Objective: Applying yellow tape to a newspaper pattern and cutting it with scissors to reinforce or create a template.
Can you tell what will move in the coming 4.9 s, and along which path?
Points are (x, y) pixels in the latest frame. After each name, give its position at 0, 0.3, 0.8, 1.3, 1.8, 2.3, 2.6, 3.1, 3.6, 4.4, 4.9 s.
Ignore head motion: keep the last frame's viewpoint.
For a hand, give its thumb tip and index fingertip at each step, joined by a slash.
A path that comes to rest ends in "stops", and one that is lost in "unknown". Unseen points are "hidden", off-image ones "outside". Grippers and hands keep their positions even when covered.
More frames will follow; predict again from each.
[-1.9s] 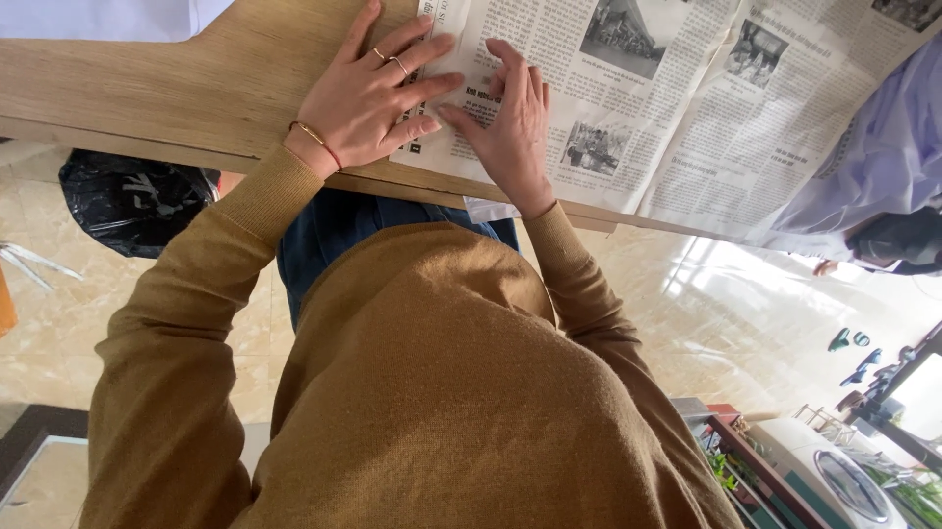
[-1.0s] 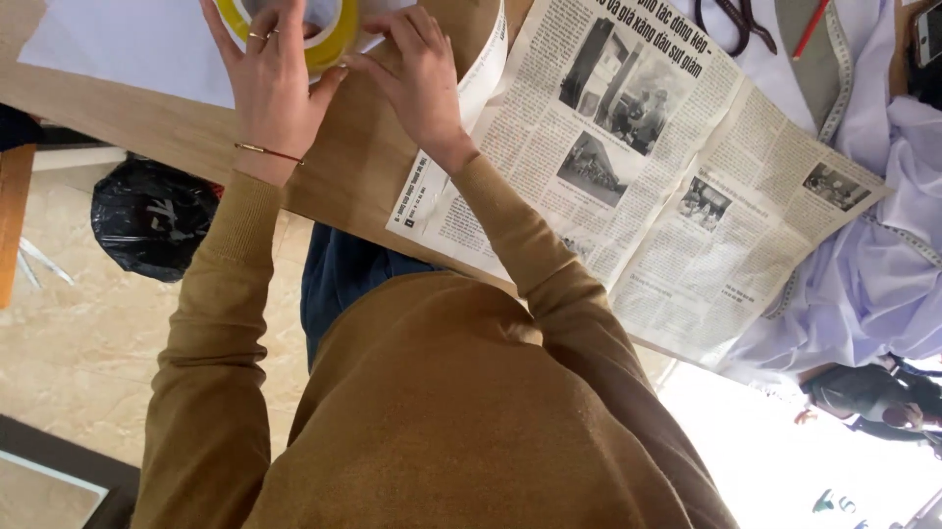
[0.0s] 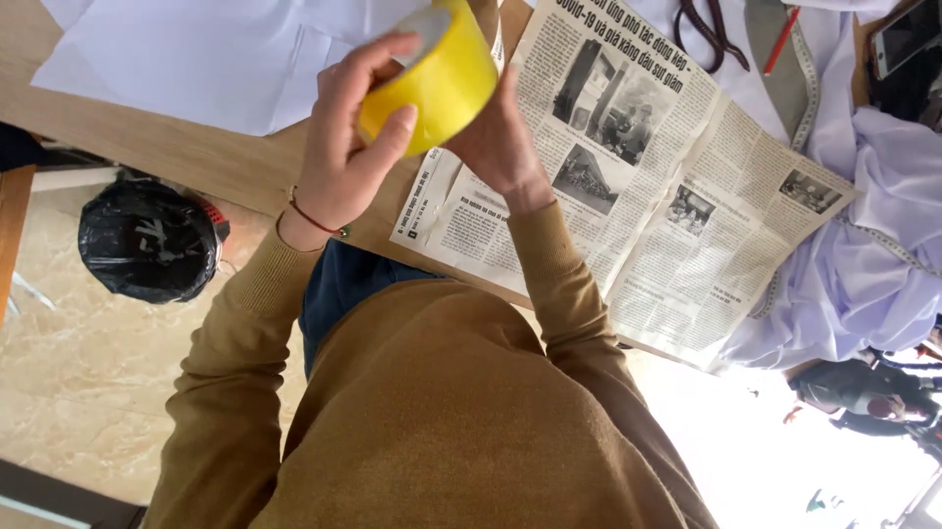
yellow tape roll: (427, 76) (452, 146) (463, 148) (464, 152) (459, 153) (497, 177) (490, 162) (457, 120) (475, 122) (510, 152) (473, 115)
left hand: (411, 109)/(413, 50) (457, 138)/(466, 94) (457, 183)/(476, 116) (464, 184)/(475, 118) (448, 188)/(466, 157) (493, 208)/(483, 194) (483, 201)/(490, 173) (490, 172)/(476, 129) (488, 168)/(470, 140) (513, 184)/(489, 171) (498, 176)/(481, 144)
right hand: (515, 67)/(431, 44) (503, 132)/(475, 119) (508, 110)/(485, 118) (504, 113)/(482, 117) (501, 113)/(483, 118) (529, 143)/(509, 145) (563, 107)/(559, 76) (513, 158)/(510, 165) (517, 149)/(542, 93) (562, 108)/(517, 86) (498, 164)/(524, 115)

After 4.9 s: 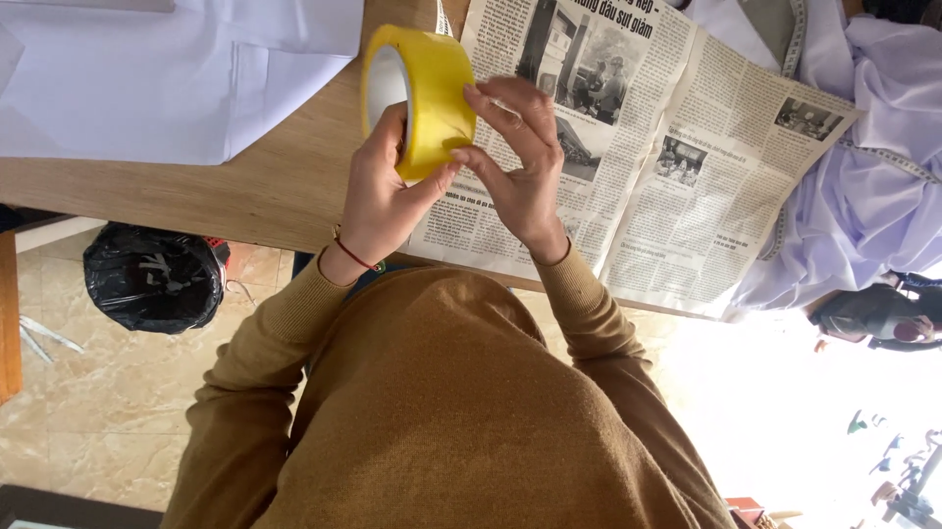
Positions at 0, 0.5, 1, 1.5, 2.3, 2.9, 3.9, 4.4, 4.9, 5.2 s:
yellow tape roll: (418, 100) (404, 95) (358, 73) (336, 77) (321, 71) (325, 61) (311, 95) stops
large black scissors: outside outside outside outside outside (555, 98) outside outside (709, 18) (709, 18)
narrow newspaper strip: (443, 18) (443, 18) (443, 18) (443, 18) (443, 18) (443, 18) (443, 18) (443, 18) (443, 18) (422, 94)
small clear tape piece: hidden hidden hidden hidden hidden hidden hidden hidden (478, 184) (545, 84)
left hand: (458, 160)/(436, 129) (446, 156)/(419, 111) (364, 140)/(350, 104) (345, 81)/outside (345, 66)/(332, 58) (360, 37)/(337, 19) (422, 111)/outside (490, 160)/(363, 69) (499, 194)/(397, 116) (421, 160)/(426, 151)
right hand: (455, 148)/(471, 91) (477, 104)/(474, 115) outside/(437, 3) (406, 20)/(378, 30) outside (554, 141)/(564, 72) outside outside (481, 184)/(485, 177) (543, 90)/(549, 66)

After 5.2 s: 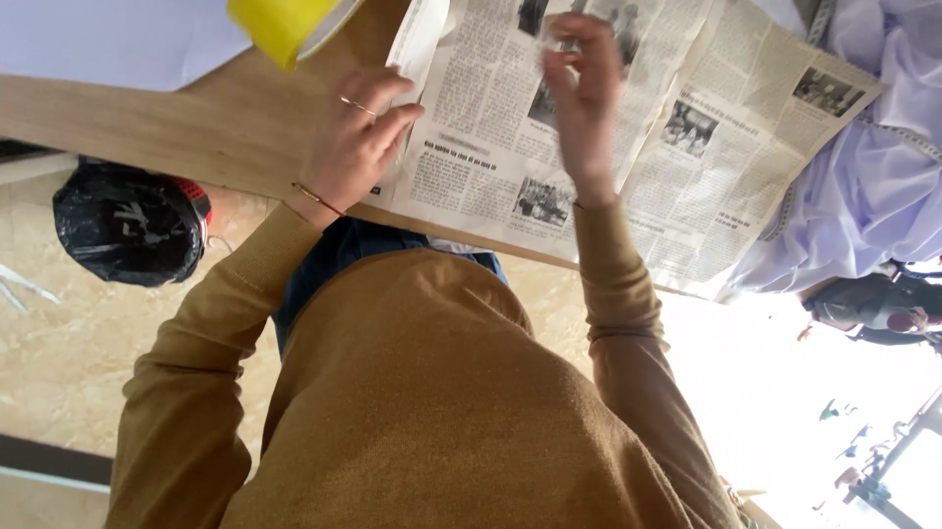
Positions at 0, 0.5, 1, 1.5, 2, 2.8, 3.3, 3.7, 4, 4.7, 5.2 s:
yellow tape roll: (291, 21) (291, 21) (291, 21) (291, 21) (291, 21) (291, 21) (291, 21) (291, 21) (291, 21) (291, 21) outside
narrow newspaper strip: (417, 47) (412, 69) (408, 68) (403, 72) (398, 65) (387, 58) (380, 57) (373, 55) (361, 52) (322, 70) (322, 70)
small clear tape piece: (551, 44) (442, 95) (466, 93) (427, 117) (412, 111) (409, 121) hidden hidden hidden hidden hidden
left hand: (413, 122)/(418, 111) (418, 155)/(409, 117) (418, 154)/(412, 130) (406, 169)/(409, 141) (407, 175)/(409, 143) (403, 177)/(403, 134) (412, 187)/(421, 120) (405, 202)/(421, 135) (402, 202)/(421, 133) (397, 202)/(425, 141) outside
right hand: (548, 51)/(557, 23) (444, 103)/(439, 94) (472, 97)/(461, 85) (422, 118)/(437, 110) (406, 114)/(418, 105) (401, 127)/(418, 106) (421, 135)/(459, 67) (425, 180)/(421, 112) (433, 132)/(439, 63) (429, 117)/(440, 35) (372, 39)/outside

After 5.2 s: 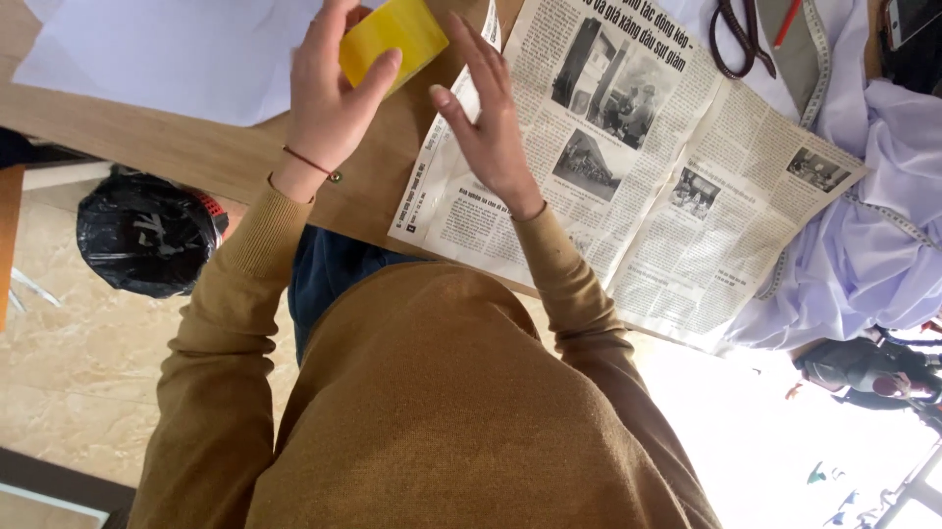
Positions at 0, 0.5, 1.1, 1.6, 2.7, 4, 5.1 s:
yellow tape roll: (393, 44) (402, 40) (389, 28) (391, 18) (392, 57) stops
large black scissors: (739, 37) (739, 37) outside outside outside outside outside
narrow newspaper strip: (440, 147) (440, 147) (440, 147) (440, 147) (440, 147) (440, 147) (481, 55)
left hand: (396, 47)/(378, 0) (415, 41)/outside (387, 22)/(385, 15) outside outside (549, 210)/(505, 97) (482, 168)/(488, 102)
right hand: (432, 91)/(456, 22) (423, 36)/(419, 30) (733, 25)/outside (732, 6)/outside (635, 10)/outside (530, 214)/(529, 196) unknown

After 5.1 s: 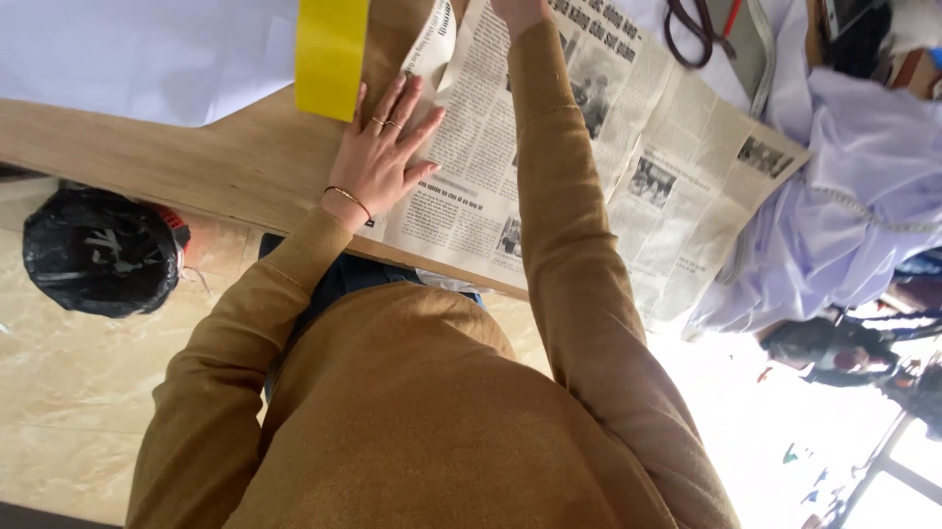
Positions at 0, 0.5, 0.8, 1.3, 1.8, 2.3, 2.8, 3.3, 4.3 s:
narrow newspaper strip: (430, 51) (438, 29) (439, 31) (435, 49) (430, 98) (430, 90) stops
left hand: (443, 167)/(445, 102) (441, 156)/(447, 104) (439, 157)/(447, 104) (445, 160)/(438, 92) (433, 202)/(422, 140) (443, 195)/(431, 145) (440, 193)/(436, 136) (435, 197)/(428, 152) (434, 196)/(427, 152)

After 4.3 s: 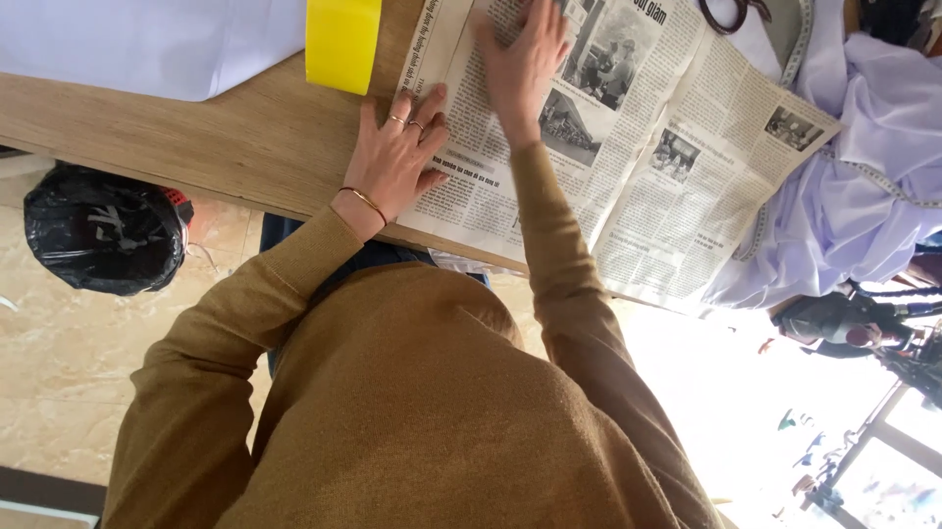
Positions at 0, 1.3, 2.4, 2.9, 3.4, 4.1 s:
yellow tape roll: (343, 43) (350, 37) (328, 37) (325, 35) (328, 63) (319, 75)
narrow newspaper strip: (433, 59) (440, 36) stops
left hand: (443, 176)/(436, 129) (354, 5)/outside (348, 29)/outside (345, 16)/outside (355, 86)/(349, 2) (322, 3)/(313, 2)
right hand: (472, 13)/outside (371, 17)/(375, 6) (320, 103)/outside (322, 98)/outside (323, 130)/outside (410, 98)/outside

